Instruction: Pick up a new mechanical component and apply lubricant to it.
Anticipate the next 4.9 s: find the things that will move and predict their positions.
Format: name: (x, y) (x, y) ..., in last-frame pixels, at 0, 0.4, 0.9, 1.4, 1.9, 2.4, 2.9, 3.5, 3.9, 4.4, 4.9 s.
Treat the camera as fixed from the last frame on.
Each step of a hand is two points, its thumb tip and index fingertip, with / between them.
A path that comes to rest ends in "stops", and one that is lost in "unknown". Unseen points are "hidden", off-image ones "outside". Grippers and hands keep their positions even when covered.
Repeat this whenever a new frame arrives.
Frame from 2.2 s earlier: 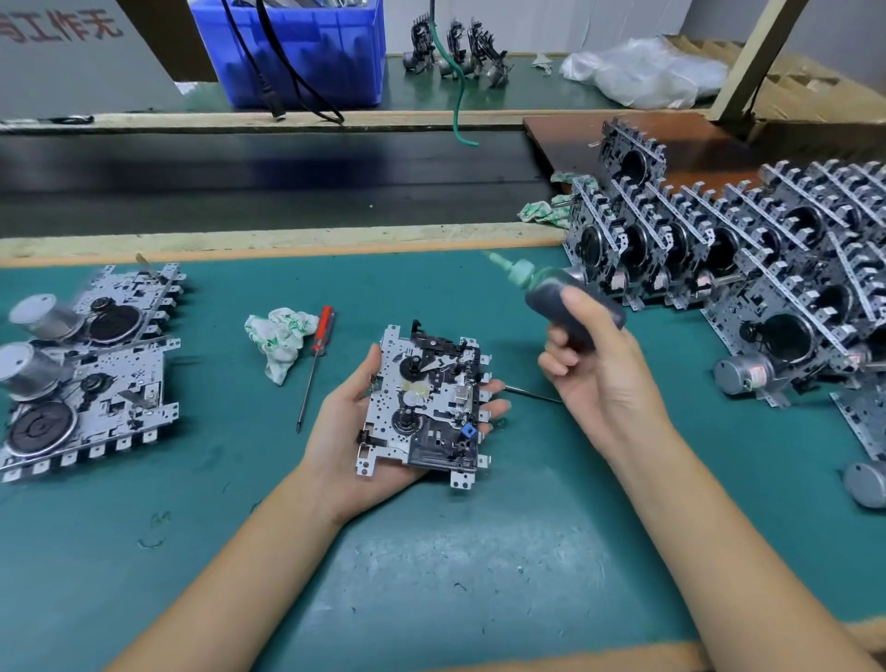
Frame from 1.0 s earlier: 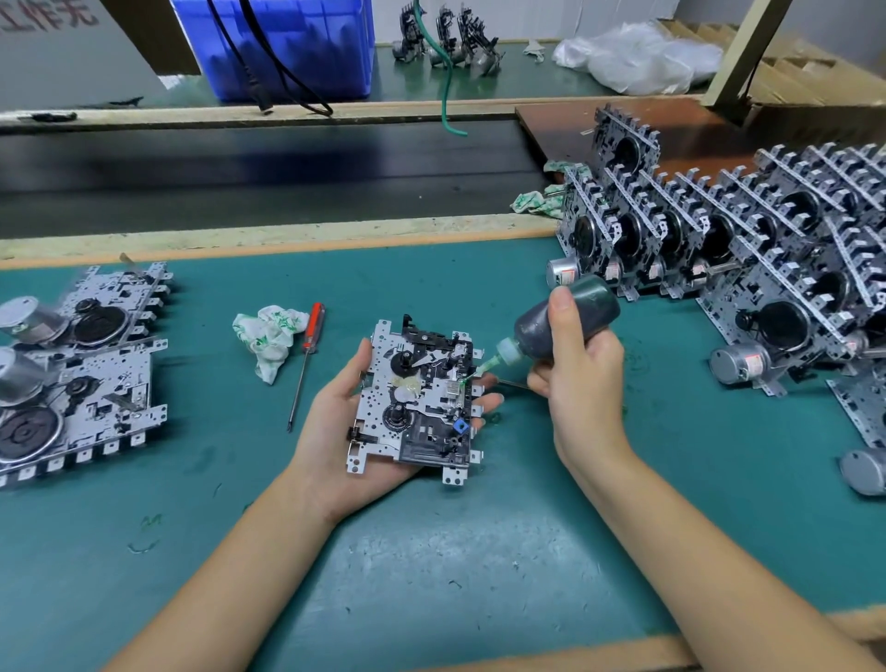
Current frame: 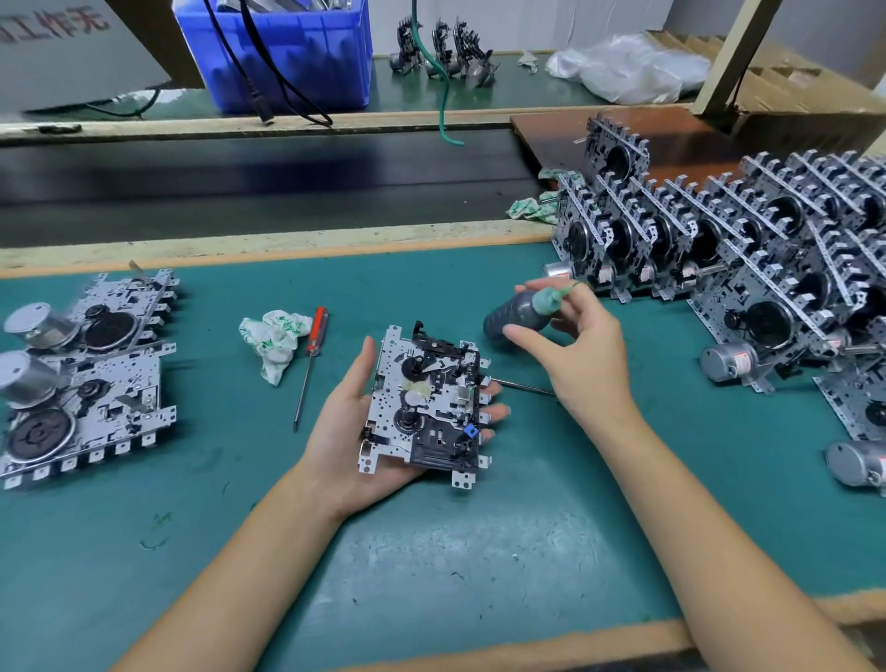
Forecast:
metal cassette mechanism with motor: (425, 405) (431, 399) (425, 413) (451, 448) (456, 434) (457, 430) (466, 434) stops
dark lubricant bottle with green nozzle: (521, 314) (497, 315) stops
left hand: (387, 337)/(479, 374) (355, 326)/(476, 369) (374, 322)/(496, 374) (363, 317)/(450, 419) (466, 509)/(385, 499) (452, 500)/(368, 506) (447, 509)/(368, 506) (474, 536)/(381, 511) (470, 520)/(379, 502) (447, 504)/(369, 509) (464, 496)/(376, 513)
right hand: (502, 330)/(524, 291) (536, 313)/(549, 284) (515, 348)/(501, 327) (501, 501)/(538, 451) (496, 480)/(554, 469) (492, 503)/(553, 481) (504, 502)/(561, 487) (499, 503)/(563, 477) (507, 490)/(567, 484) (509, 499)/(563, 484) (505, 512)/(568, 482)

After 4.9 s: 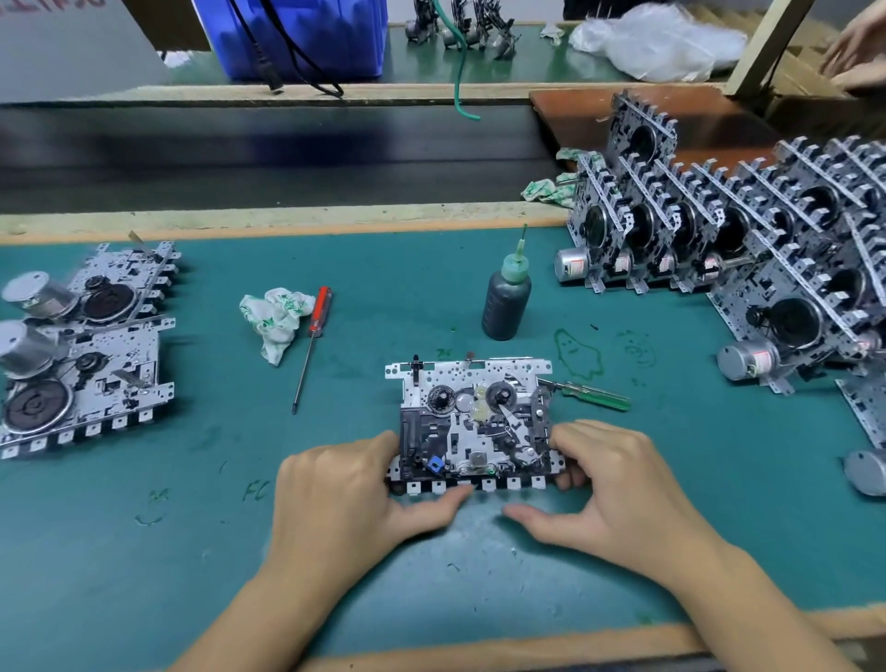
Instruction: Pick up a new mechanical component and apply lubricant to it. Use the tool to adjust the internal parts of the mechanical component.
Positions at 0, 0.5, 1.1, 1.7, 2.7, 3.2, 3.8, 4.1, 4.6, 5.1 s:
metal cassette mechanism with motor: (473, 424) (475, 421) (474, 433) (474, 425) (501, 430) stops
left hand: (464, 487)/(373, 499) (475, 524)/(373, 495) (436, 455)/(375, 485) (410, 385)/(376, 424) (524, 394)/(533, 381) (517, 389)/(537, 378) (522, 392)/(533, 383) (513, 393)/(532, 384) (520, 387)/(530, 383) (522, 387)/(534, 383)
right hand: (505, 505)/(572, 478) (498, 497)/(569, 476) (551, 416)/(575, 481) (549, 385)/(566, 447) (505, 445)/(509, 401) (543, 447)/(556, 423) (513, 465)/(510, 394) (494, 443)/(501, 400) (512, 443)/(513, 386) (550, 435)/(558, 429)

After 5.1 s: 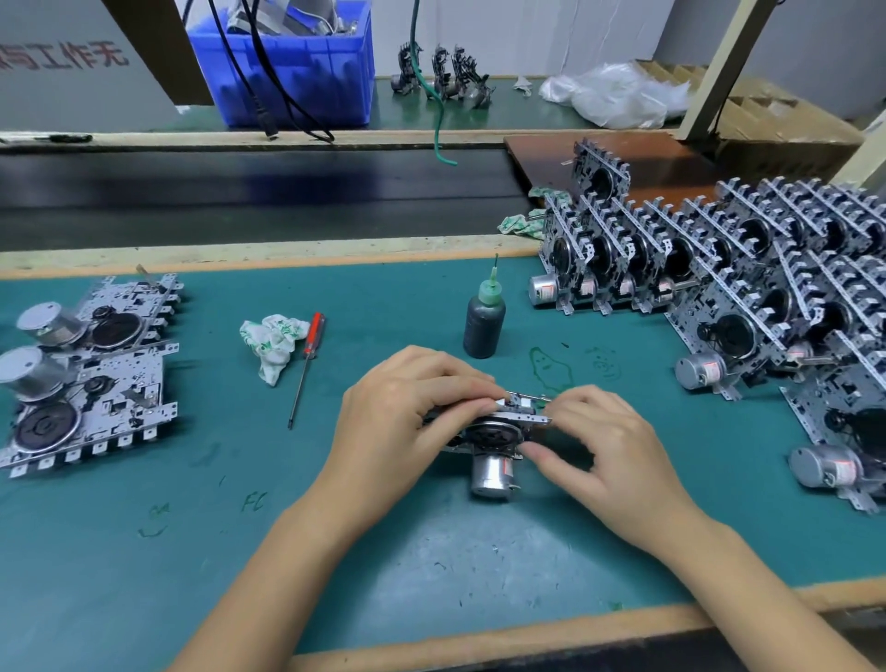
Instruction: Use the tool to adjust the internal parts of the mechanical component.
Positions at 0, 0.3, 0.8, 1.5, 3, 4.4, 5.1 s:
metal cassette mechanism with motor: (485, 431) (473, 420) (475, 422) (683, 342) (677, 330) stops
metal cassette mechanism with motor: (86, 405) (86, 405) (86, 405) (86, 405) (45, 410) (454, 425) (459, 428)
left hand: (495, 392)/(507, 390) (467, 410)/(459, 373) (453, 379)/(451, 375) (665, 388)/(692, 265) (67, 373)/(45, 339) (428, 501)/(426, 375) (442, 510)/(433, 375)
right hand: (524, 438)/(533, 435) (505, 414)/(521, 391) (479, 402)/(535, 403) (691, 294)/(734, 330) (128, 462)/(132, 334) (492, 499)/(475, 355) (484, 510)/(467, 360)

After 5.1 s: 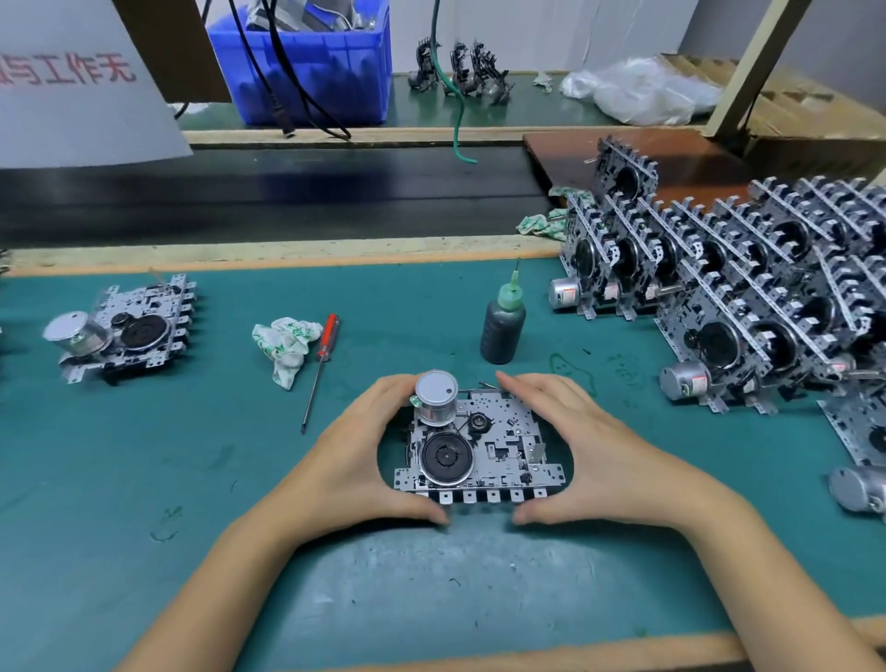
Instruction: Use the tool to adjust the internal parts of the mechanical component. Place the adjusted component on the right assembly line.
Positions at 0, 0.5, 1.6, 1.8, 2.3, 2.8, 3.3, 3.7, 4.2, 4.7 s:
metal cassette mechanism with motor: (478, 443) (475, 435) (428, 430) (429, 431) (429, 429) (438, 429) (441, 430) (438, 421) stops
green-handled flat screwdriver: (489, 387) hidden (554, 431) (536, 456) (548, 469) (589, 500) (607, 490) (573, 437) (545, 438) (547, 439)
left hand: (457, 525)/(449, 383) (449, 497)/(409, 341) (378, 359)/(473, 390) (387, 360)/(478, 394) (389, 363)/(481, 395) (395, 361)/(477, 395) (399, 362)/(482, 396) (393, 364)/(473, 389) (375, 350)/(475, 385) (378, 356)/(472, 387)
right hand: (501, 526)/(485, 367) (491, 502)/(478, 393) (495, 399)/(516, 431) (478, 431)/(504, 470) (476, 435)/(506, 490) (476, 433)/(523, 493) (476, 435)/(543, 486) (499, 371)/(504, 438) (495, 376)/(460, 408) (495, 375)/(467, 413)

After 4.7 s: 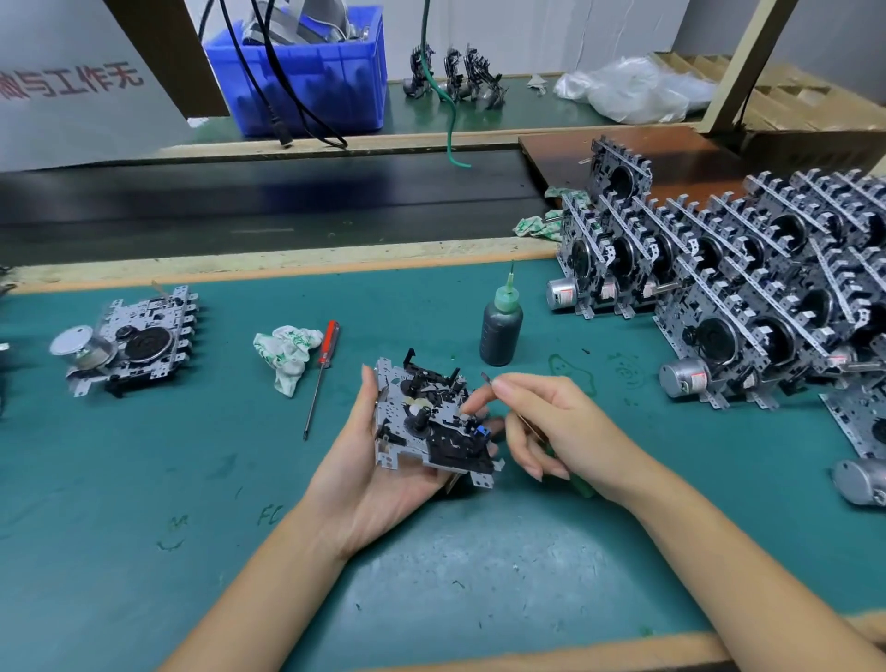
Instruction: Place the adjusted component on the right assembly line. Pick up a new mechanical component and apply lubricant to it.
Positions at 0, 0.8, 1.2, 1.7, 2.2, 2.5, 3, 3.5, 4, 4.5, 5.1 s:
dark lubricant bottle with green nozzle: (500, 331) (500, 331) (500, 331) (554, 335) (568, 365) (567, 364) (566, 364) (569, 360) (574, 343) (563, 357) (560, 361)
green-handled flat screwdriver: (540, 439) (532, 368) (520, 369) stops
left hand: (377, 361)/(471, 390) (392, 368)/(473, 399) (398, 373)/(477, 396) (398, 374)/(476, 396) (399, 370)/(476, 391) (400, 370)/(477, 393) (400, 372)/(476, 394) (399, 371)/(476, 393) (391, 370)/(469, 387) stops
right hand: (493, 377)/(466, 416) (526, 367)/(531, 409) (489, 348)/(512, 305) (537, 325)/(548, 314) (569, 321)/(567, 356) (563, 324)/(566, 357) (562, 324)/(566, 359) (568, 321)/(559, 349) (578, 320)/(570, 322) (572, 327)/(561, 334) (560, 327)/(561, 340)

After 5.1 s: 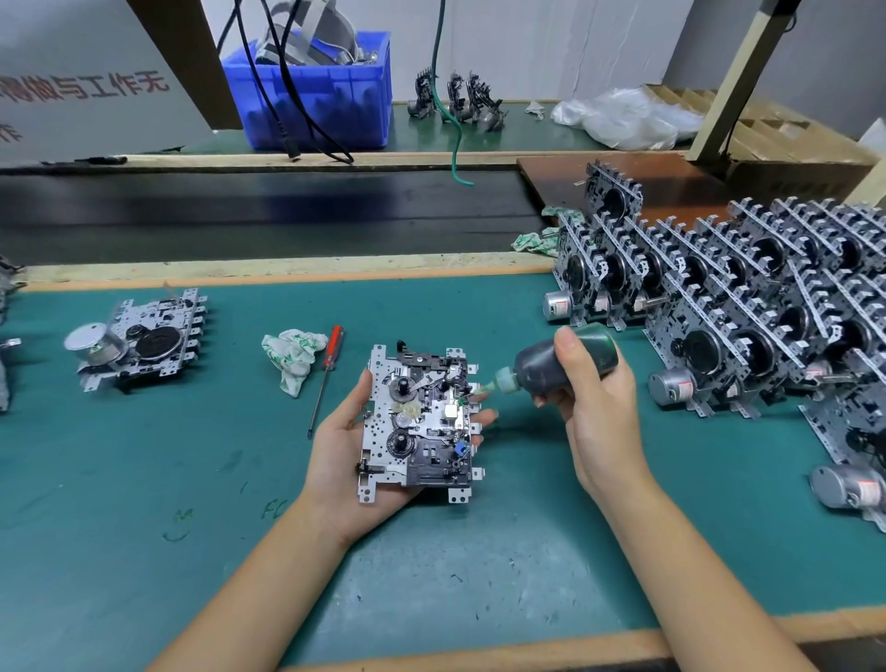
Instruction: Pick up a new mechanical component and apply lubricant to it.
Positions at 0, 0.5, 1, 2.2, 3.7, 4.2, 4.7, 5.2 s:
metal cassette mechanism with motor: (419, 424) (421, 422) (422, 426) (462, 435) (471, 441) stops
dark lubricant bottle with green nozzle: (556, 364) (530, 320) (516, 323) stops
left hand: (390, 369)/(464, 384) (383, 365)/(462, 386) (378, 359)/(466, 394) (469, 506)/(389, 506) (450, 526)/(383, 510) (461, 533)/(383, 511) (471, 529)/(381, 504) (468, 528)/(401, 514)
right hand: (557, 333)/(557, 346) (520, 318)/(542, 307) (506, 335)/(530, 303) (499, 480)/(556, 478) (509, 491)/(562, 485) (510, 499)/(565, 492) (507, 495)/(561, 492) (500, 507)/(559, 488)

